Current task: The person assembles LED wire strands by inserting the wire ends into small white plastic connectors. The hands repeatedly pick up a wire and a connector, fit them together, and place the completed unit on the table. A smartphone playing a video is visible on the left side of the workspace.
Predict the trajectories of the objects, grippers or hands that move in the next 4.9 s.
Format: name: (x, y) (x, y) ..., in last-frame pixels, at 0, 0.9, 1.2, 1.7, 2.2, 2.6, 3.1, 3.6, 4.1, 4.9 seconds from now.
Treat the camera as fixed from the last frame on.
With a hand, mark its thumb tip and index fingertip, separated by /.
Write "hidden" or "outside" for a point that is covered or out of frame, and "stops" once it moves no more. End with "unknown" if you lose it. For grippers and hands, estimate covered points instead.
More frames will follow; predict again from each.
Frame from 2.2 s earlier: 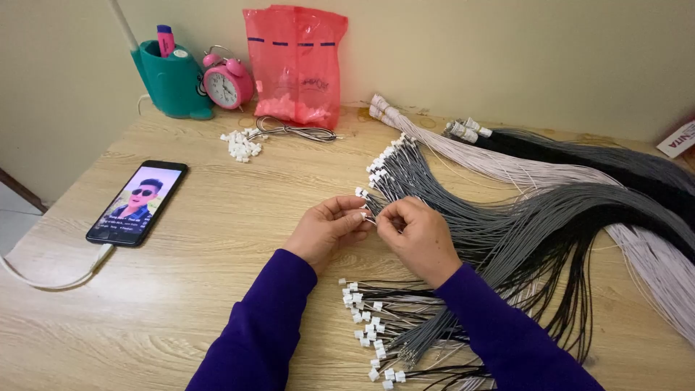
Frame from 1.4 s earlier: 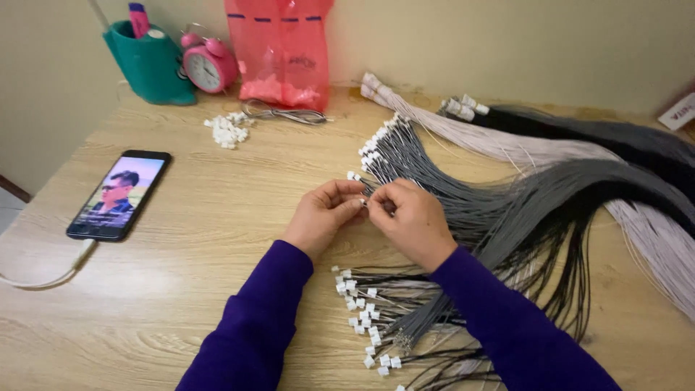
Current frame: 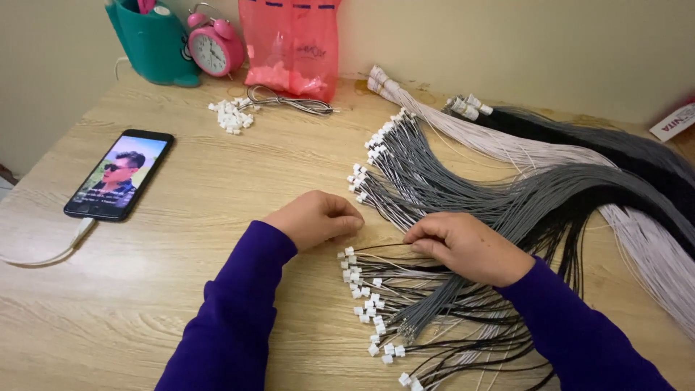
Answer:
wire strand with white connector: (350, 251) (351, 261) (350, 252) (361, 207) (365, 199) (367, 201) (367, 198) (370, 199) (373, 200) (370, 184)
thin black wire: (393, 244) (406, 252) (387, 224) (376, 204) (379, 205) (379, 204) (380, 202) (380, 206) (379, 206) hidden
left hand: (358, 224)/(359, 224) (344, 260)/(350, 249) (341, 259)/(347, 251) (352, 209)/(360, 202) (363, 209)/(366, 189) (363, 206)/(366, 192) (362, 200)/(365, 184) (364, 202)/(365, 187) (367, 202)/(365, 187) (369, 188)/(372, 173)
right hand: (412, 240)/(409, 247) (410, 250)/(414, 255) (398, 225)/(396, 225) (386, 203)/(381, 203) (383, 203)/(384, 205) (386, 200)/(385, 205) (387, 198)/(387, 207) (387, 201)/(389, 210) (382, 203)/(386, 213) (384, 266)/(392, 261)

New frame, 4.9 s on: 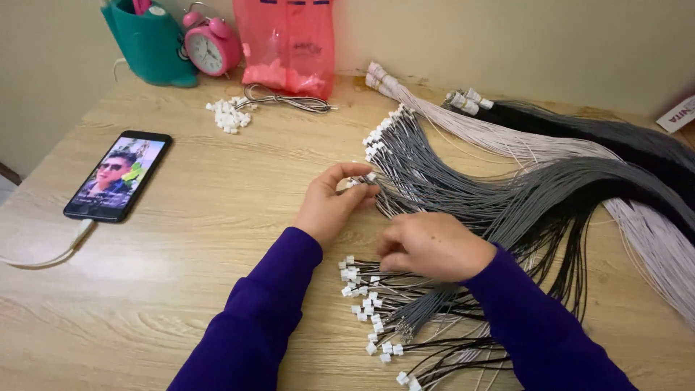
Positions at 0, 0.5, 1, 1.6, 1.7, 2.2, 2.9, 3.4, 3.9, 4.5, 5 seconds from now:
wire strand with white connector: (367, 181) (354, 175) hidden hidden hidden hidden hidden hidden hidden hidden hidden
wire strand with white connector: hidden (358, 236) (385, 219) (381, 222) (379, 218) (377, 207) stops
small bunch of gray wires: hidden hidden (432, 303) (431, 305) (443, 282) (397, 198) (401, 198) (399, 196) (398, 193) (404, 197) (405, 196)
left hand: (367, 185)/(370, 170) (369, 183)/(388, 192) (382, 220)/(386, 209) (381, 218)/(385, 206) (380, 214)/(385, 205) (377, 211)/(381, 202) (373, 205)/(376, 198) stops
right hand: (382, 263)/(390, 258) (392, 243)/(399, 246) (407, 225)/(415, 228) (430, 303)/(440, 297) (433, 276)/(441, 285) (399, 199)/(395, 208) (397, 205)/(396, 206) stops

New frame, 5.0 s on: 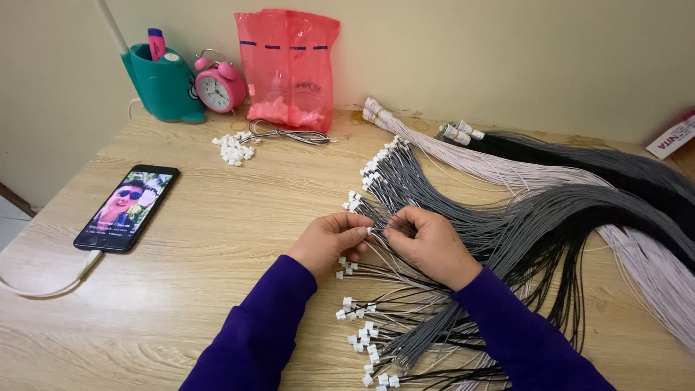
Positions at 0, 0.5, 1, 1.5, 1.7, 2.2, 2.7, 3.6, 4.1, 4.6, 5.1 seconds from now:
small bunch of gray wires: (399, 225) (398, 226) (395, 228) (392, 219) (389, 217) (387, 222) (390, 224) (392, 226) (391, 228) (388, 230) (381, 228)
right hand: (388, 232)/(389, 232) (386, 233)/(389, 232) (383, 233)/(386, 236) (391, 219)/(385, 222) (387, 218)/(381, 222) (386, 227)/(382, 226) (384, 230)/(383, 229) (383, 229)/(385, 230) (381, 230)/(386, 232) (376, 231)/(380, 233) (371, 238)/(360, 233)

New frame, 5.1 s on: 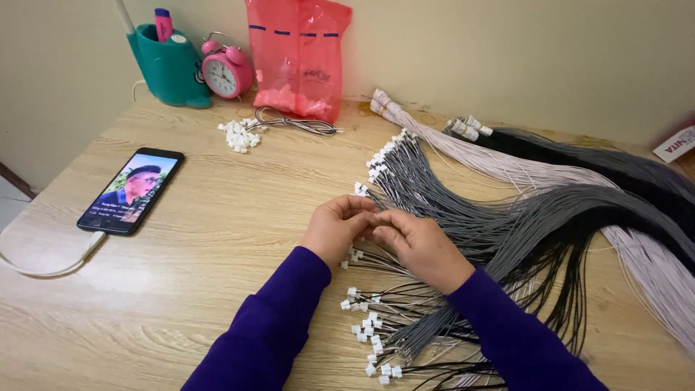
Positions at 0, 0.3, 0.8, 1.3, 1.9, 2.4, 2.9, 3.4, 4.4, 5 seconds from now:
wire strand with white connector: hidden (348, 250) (354, 247) (380, 225) (379, 217) (372, 223) stops
left hand: (374, 216)/(373, 206) (356, 226)/(359, 218) (364, 245)/(364, 236) (374, 231)/(376, 220) (367, 229)/(373, 218) (367, 225)/(373, 215) (364, 226)/(371, 211) (350, 224)/(370, 208) (369, 227)/(373, 219) (353, 247)/(360, 236)
right hand: (379, 229)/(368, 224) (384, 226)/(377, 233) (385, 225)/(375, 220) (391, 224)/(385, 229) (394, 218)/(386, 220) (401, 211)/(394, 208) (390, 232)/(380, 234) (392, 231)/(385, 230) (386, 225)/(378, 228) (383, 233)/(378, 235)

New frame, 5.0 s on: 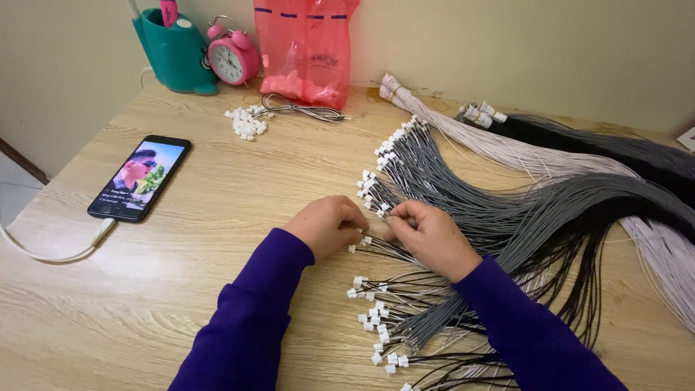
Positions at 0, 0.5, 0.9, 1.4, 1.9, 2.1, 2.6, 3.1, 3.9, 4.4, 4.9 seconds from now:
small bunch of gray wires: (395, 216) (399, 210) (400, 208) (399, 210) (404, 209) (405, 209) (408, 212) (407, 212) (402, 202) (390, 217) (389, 218)
wire strand with white connector: (362, 234) (385, 217) (386, 208) (386, 212) (385, 212) (384, 212) (385, 211) (386, 210) (388, 205) (378, 211) (376, 214)
left hand: (360, 236)/(367, 225) (382, 214)/(393, 211) (380, 210)/(386, 200) (384, 211)/(389, 210) (379, 212)/(390, 204) (378, 210)/(386, 203) (380, 210)/(386, 205) (380, 207)/(385, 202) (381, 205)/(384, 199) (367, 210)/(372, 198) (360, 233)/(368, 229)
right hand: (391, 222)/(386, 223) (398, 215)/(392, 219) (401, 213)/(395, 217) (398, 214)/(393, 214) (399, 217)/(398, 215) (398, 218)/(398, 216) (395, 217)/(399, 218) (398, 212)/(400, 212) (404, 202)/(397, 203) (390, 223)/(381, 226) (392, 222)/(382, 230)

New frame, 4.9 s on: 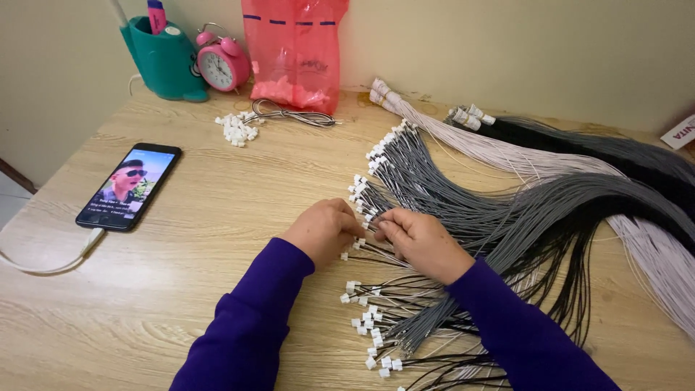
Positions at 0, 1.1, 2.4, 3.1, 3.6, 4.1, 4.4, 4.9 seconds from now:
wire strand with white connector: (357, 237) (379, 221) (371, 222) (375, 223) (372, 218) (371, 217) (371, 217) hidden
wire strand with white connector: (359, 243) (359, 243) (359, 243) (359, 243) (359, 243) (363, 239) (367, 238) (375, 229)
left hand: (353, 237)/(361, 232) (379, 220)/(380, 215) (364, 223)/(374, 216) (369, 222)/(376, 215) (369, 220)/(376, 209) (365, 249)/(368, 233) (369, 246)/(369, 234) (369, 232)/(379, 224)
right hand: (384, 225)/(374, 233) (391, 224)/(380, 226) (389, 228)/(385, 232) (383, 224)/(383, 230) (377, 231)/(367, 227) (386, 226)/(382, 222) (389, 225)/(387, 224) (392, 223)/(388, 224)

